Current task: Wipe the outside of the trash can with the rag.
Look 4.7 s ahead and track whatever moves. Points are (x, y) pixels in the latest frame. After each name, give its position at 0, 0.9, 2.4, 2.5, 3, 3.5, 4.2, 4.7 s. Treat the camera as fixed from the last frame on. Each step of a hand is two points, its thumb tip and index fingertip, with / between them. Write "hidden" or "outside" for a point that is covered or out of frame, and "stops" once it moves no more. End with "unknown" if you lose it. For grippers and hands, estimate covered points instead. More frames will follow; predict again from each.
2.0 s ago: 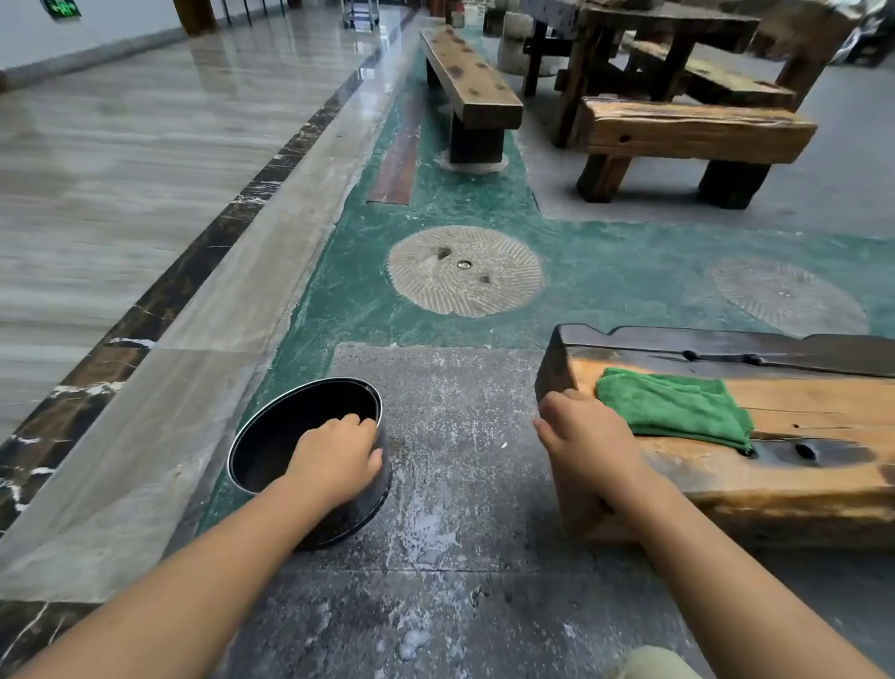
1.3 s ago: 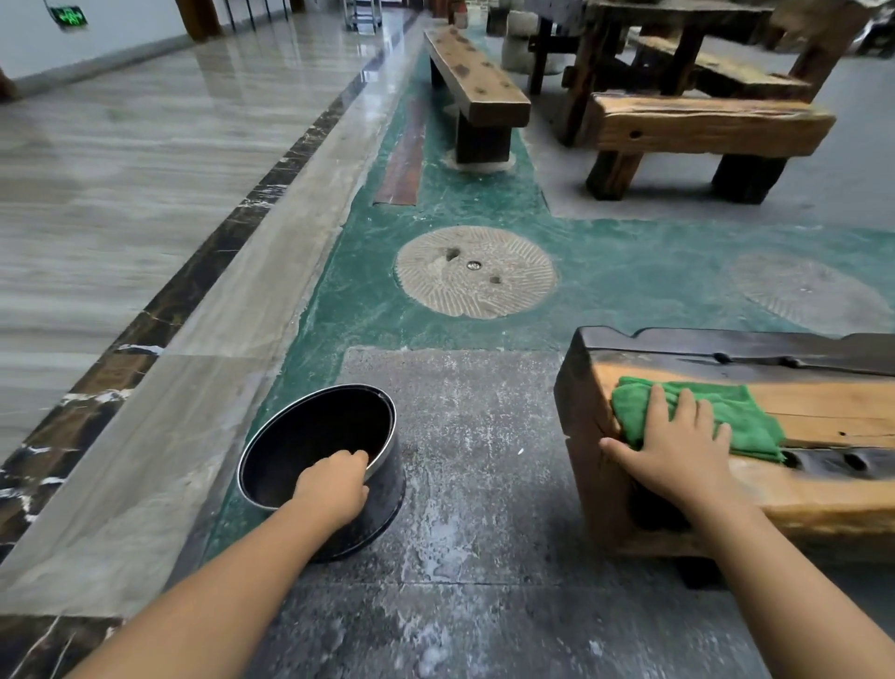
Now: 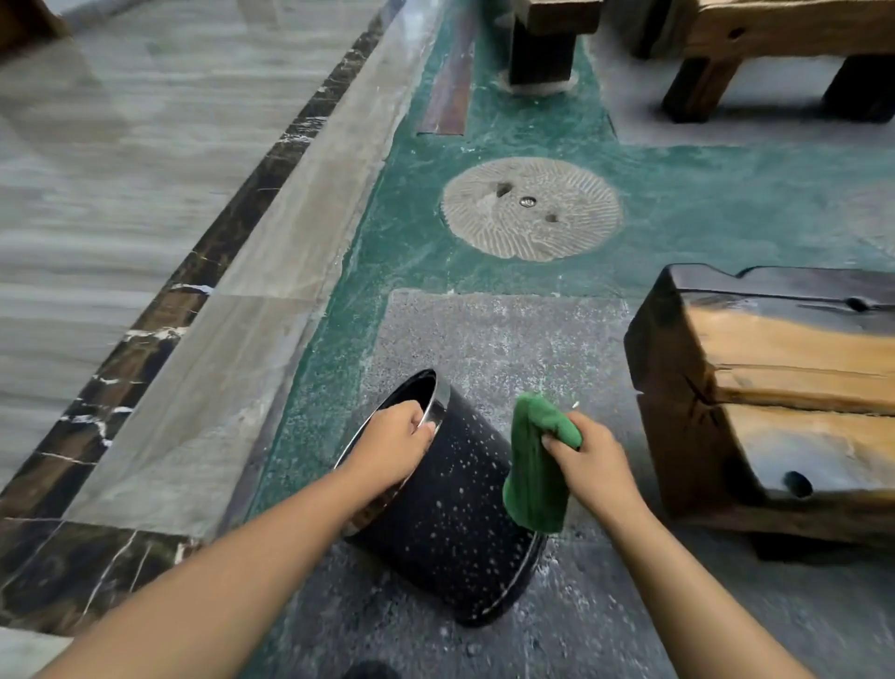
black trash can: (445, 501) (440, 493) (428, 500) (427, 499) (433, 497) (415, 478) (438, 485) (422, 481)
green rag: (538, 462) (444, 409) (437, 436) (452, 432) (465, 453) (453, 491) (518, 466) (492, 477)
left hand: (429, 426)/(414, 436) (426, 397)/(420, 415) (413, 406)/(391, 426) (417, 411)/(391, 428) (417, 401)/(399, 420) (383, 393)/(368, 412) (427, 391)/(407, 410) (400, 386)/(390, 408)
right hand: (546, 440)/(547, 444) (457, 356)/(452, 374) (422, 395)/(425, 388) (430, 390)/(426, 401) (452, 411)/(456, 404) (429, 525)/(444, 472) (499, 427)/(491, 445) (492, 448)/(496, 432)

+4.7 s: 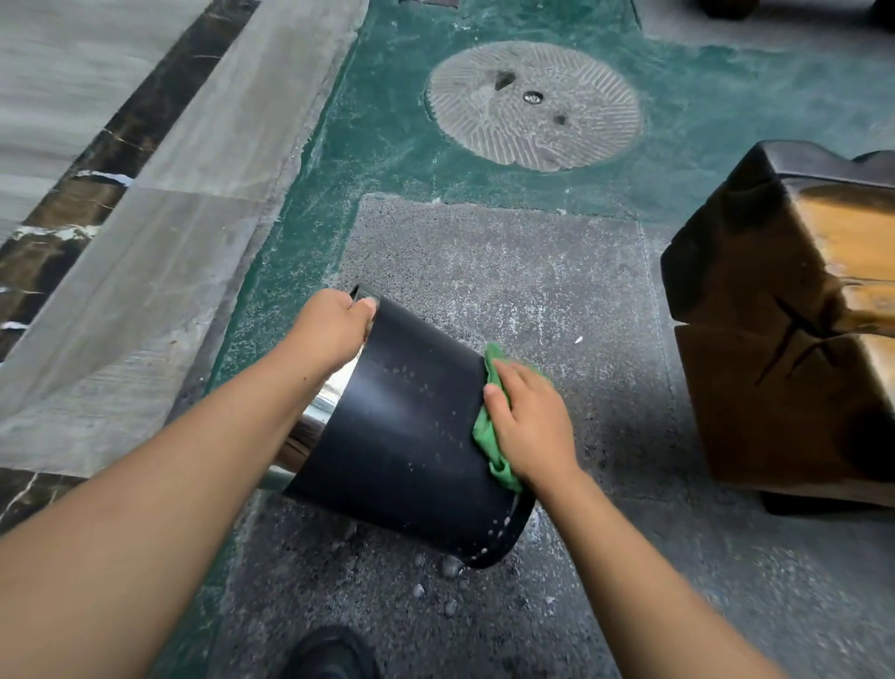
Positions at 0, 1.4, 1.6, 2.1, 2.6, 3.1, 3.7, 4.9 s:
black trash can: (400, 427) (430, 460) (466, 418) (398, 408) (393, 402) (379, 382) (350, 409) (292, 463)
green rag: (492, 424) (551, 493) (558, 497) (471, 501) (463, 507) (494, 425) (314, 366) (413, 469)
left hand: (371, 300)/(357, 327) (479, 364)/(433, 371) (530, 402)/(482, 397) (414, 490)/(380, 489) (540, 437)/(495, 430) (493, 384)/(453, 399) (257, 355)/(234, 424) (216, 383)/(177, 432)
right hand: (491, 387)/(494, 368) (550, 426)/(538, 452) (577, 438)/(558, 441) (502, 452)/(496, 433) (490, 446)/(485, 441) (515, 383)/(511, 380) (278, 403)/(290, 350) (412, 399)/(425, 387)

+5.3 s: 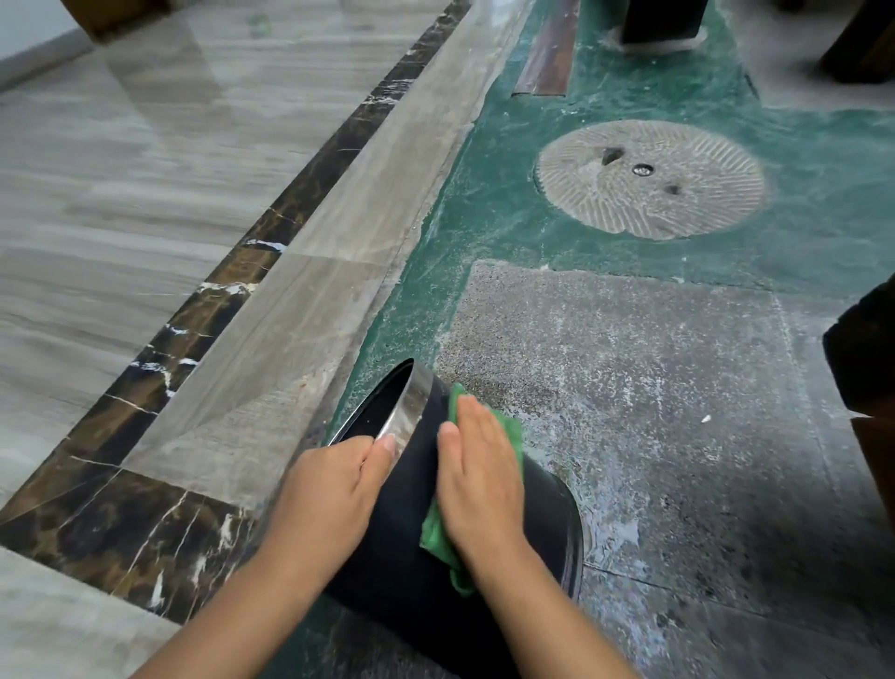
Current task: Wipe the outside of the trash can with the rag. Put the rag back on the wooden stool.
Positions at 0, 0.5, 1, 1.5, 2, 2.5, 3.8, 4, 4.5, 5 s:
black trash can: (441, 525) (424, 546) (432, 555) (431, 567) (413, 589) (439, 573) (531, 403) stops
green rag: (459, 497) (463, 496) (559, 581) (529, 635) (437, 488) (567, 612) (667, 479) (720, 472) outside outside
left hand: (394, 440)/(350, 488) (365, 489)/(313, 528) (412, 469)/(391, 479) (431, 418)/(391, 460) (416, 410)/(403, 453) (478, 413)/(443, 454) (677, 430)/(670, 429) (756, 401)/(722, 396) outside/(877, 226) outside
right hand: (449, 423)/(460, 388) (425, 391)/(425, 402) (547, 470)/(526, 482) (548, 506)/(527, 514) (414, 359)/(400, 386) (553, 507)/(557, 551) (686, 438)/(661, 395) (743, 436)/(679, 423) outside outside

